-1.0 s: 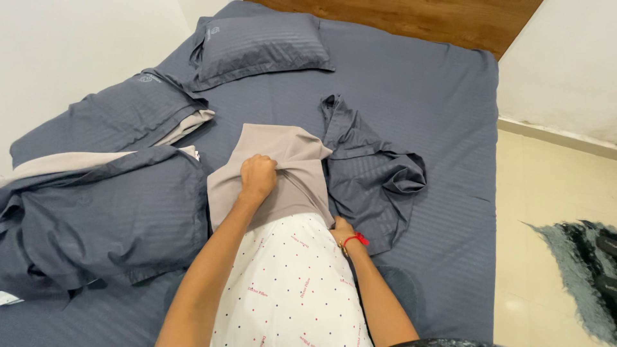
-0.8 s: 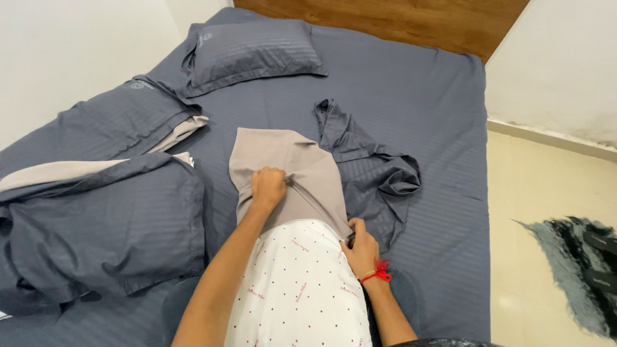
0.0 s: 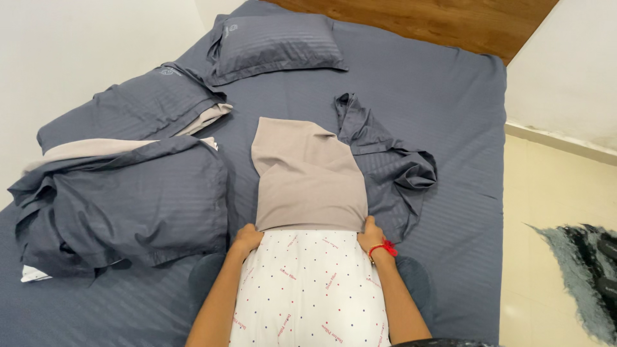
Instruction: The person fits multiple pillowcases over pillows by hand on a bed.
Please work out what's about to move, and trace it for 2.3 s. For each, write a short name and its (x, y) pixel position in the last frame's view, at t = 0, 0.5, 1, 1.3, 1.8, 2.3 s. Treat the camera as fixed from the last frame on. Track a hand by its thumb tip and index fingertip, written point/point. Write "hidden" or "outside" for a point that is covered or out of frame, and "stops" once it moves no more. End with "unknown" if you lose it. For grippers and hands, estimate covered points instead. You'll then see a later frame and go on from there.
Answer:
white dotted pillow: (309, 289) (308, 284) (306, 281) stops
left hand: (266, 235)/(255, 226) (265, 229)/(265, 220) (252, 235)/(247, 219) (245, 225)/(244, 204) (253, 233)/(256, 223) (259, 234)/(261, 226)
right hand: (363, 235)/(368, 218) (358, 230)/(363, 217) (359, 220)/(361, 202) (360, 210)/(358, 197) (345, 219)/(341, 210) (352, 229)/(356, 218)

